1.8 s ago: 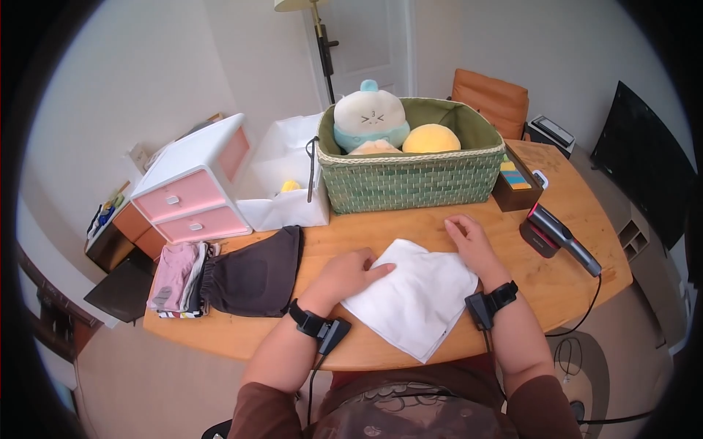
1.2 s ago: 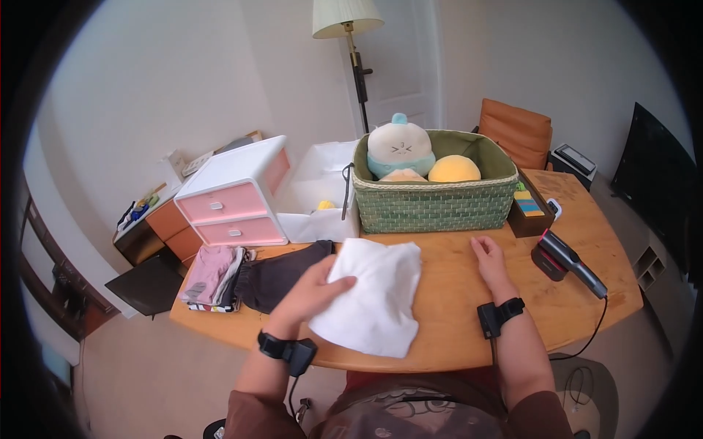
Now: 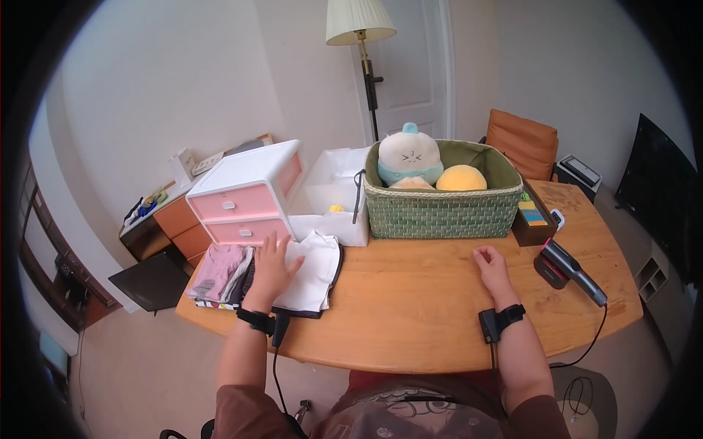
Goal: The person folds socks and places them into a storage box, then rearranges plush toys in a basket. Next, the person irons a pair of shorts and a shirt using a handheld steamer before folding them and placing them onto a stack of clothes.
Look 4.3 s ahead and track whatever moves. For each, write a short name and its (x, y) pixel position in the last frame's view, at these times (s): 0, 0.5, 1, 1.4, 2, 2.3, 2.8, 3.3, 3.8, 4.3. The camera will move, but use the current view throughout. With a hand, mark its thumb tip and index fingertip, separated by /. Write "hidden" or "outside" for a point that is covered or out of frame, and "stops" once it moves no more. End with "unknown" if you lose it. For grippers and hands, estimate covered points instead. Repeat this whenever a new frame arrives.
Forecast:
pink sleeveless shirt with ice cream print: (215, 272) (215, 272) (214, 266) (222, 260) (241, 232) (397, 265) (441, 304) (442, 310) (437, 304) (455, 283)
left hand: (300, 261)/(285, 236) (329, 298)/(315, 268) (247, 263)/(233, 249) (227, 269)/(221, 267) (193, 218)/(212, 197) (341, 202)/(371, 197) (429, 269)/(421, 248) (439, 311)/(438, 288) (432, 289)/(421, 281) (419, 278)/(426, 260)
right hand: (473, 251)/(473, 253) (472, 253)/(472, 254) (471, 254)/(472, 255) (471, 255)/(472, 255) (467, 257)/(468, 256) (467, 256)/(467, 257) (470, 253)/(469, 254) (450, 294)/(449, 286) (461, 267)/(464, 261) (485, 249)/(487, 247)

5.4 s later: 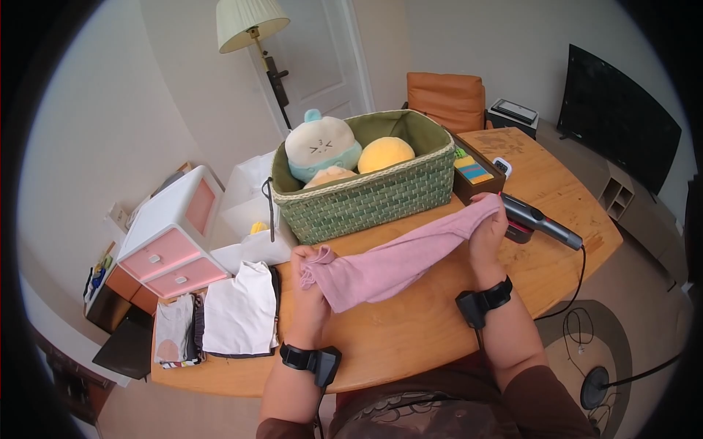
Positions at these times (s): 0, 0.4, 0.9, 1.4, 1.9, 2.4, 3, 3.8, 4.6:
pink sleeveless shirt with ice cream print: (398, 262) (420, 262) (412, 294) (399, 278) (395, 278) (401, 285) (402, 286) (392, 290) (398, 290)
left hand: (333, 268)/(318, 248) (341, 271)/(328, 265) (317, 271)/(307, 271) (368, 301)/(362, 281) (385, 336)/(389, 311) (395, 343)/(405, 322) (403, 333)/(408, 322) (323, 256)/(318, 249) (380, 344)/(390, 318)
right hand: (485, 198)/(475, 196) (509, 199)/(500, 193) (491, 194)/(490, 192) (442, 225)/(454, 211) (418, 256)/(428, 247) (428, 261)/(445, 254) (430, 259)/(446, 251) (431, 248)/(439, 226) (438, 278)/(445, 234)

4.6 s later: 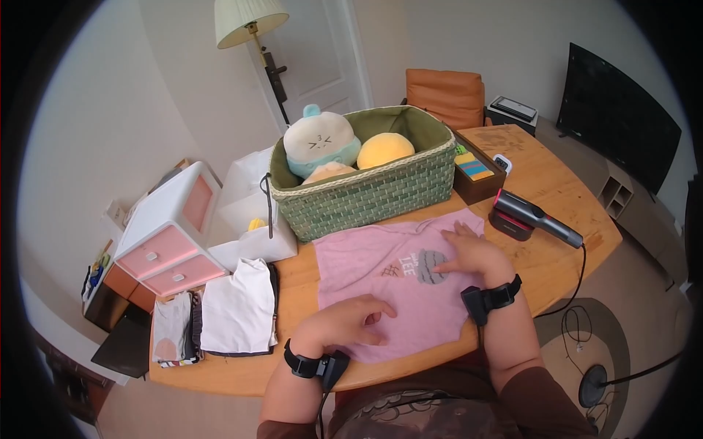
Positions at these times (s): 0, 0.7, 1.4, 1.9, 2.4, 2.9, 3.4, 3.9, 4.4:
left hand: (380, 342)/(390, 316) (363, 284)/(361, 270) (353, 276)/(343, 254) stops
right hand: (438, 275)/(445, 231) (437, 242)/(442, 230) (416, 263)/(422, 228) (403, 296)/(396, 279) (361, 380)/(356, 370) (370, 337)/(364, 318) (406, 248)/(412, 222) (412, 246)/(419, 219) (420, 249)/(426, 220)

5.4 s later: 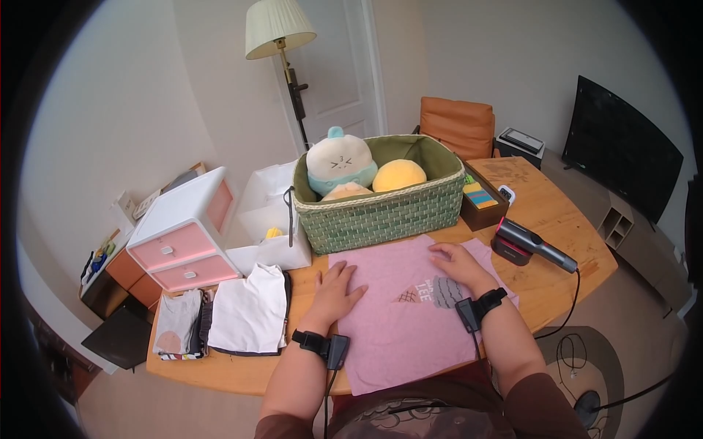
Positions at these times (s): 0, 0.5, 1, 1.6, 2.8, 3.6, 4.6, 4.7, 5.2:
gray and red handheld steamer: (525, 244) (525, 244) (525, 244) (525, 244) (525, 245) (521, 227) (401, 262) (401, 263) (388, 262)
right hand: (432, 260)/(430, 251) (433, 260)/(432, 251) (440, 253)/(441, 248) (460, 230)/(460, 232) (556, 241)/(546, 248) (559, 223)/(554, 231) (432, 237)/(425, 246) (432, 235)/(425, 246) (421, 239)/(410, 251)

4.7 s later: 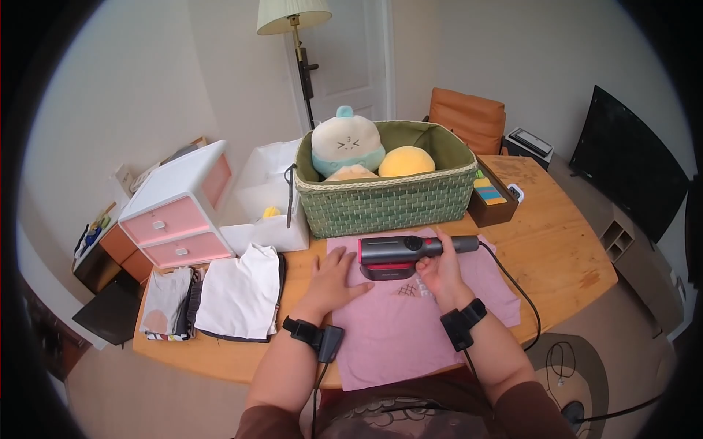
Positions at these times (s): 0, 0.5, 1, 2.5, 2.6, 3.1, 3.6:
gray and red handheld steamer: (404, 254) (391, 251) (382, 249) (440, 238) (437, 239) (412, 252) (432, 241)
left hand: (370, 287)/(350, 253) (367, 270)/(350, 246) (365, 269)/(344, 236) unknown
right hand: (439, 228)/(430, 238) (427, 230)/(414, 242) (413, 235)/(395, 246) (471, 220)/(468, 229) (469, 222)/(466, 229) (443, 232)/(441, 240) (463, 224)/(462, 232)

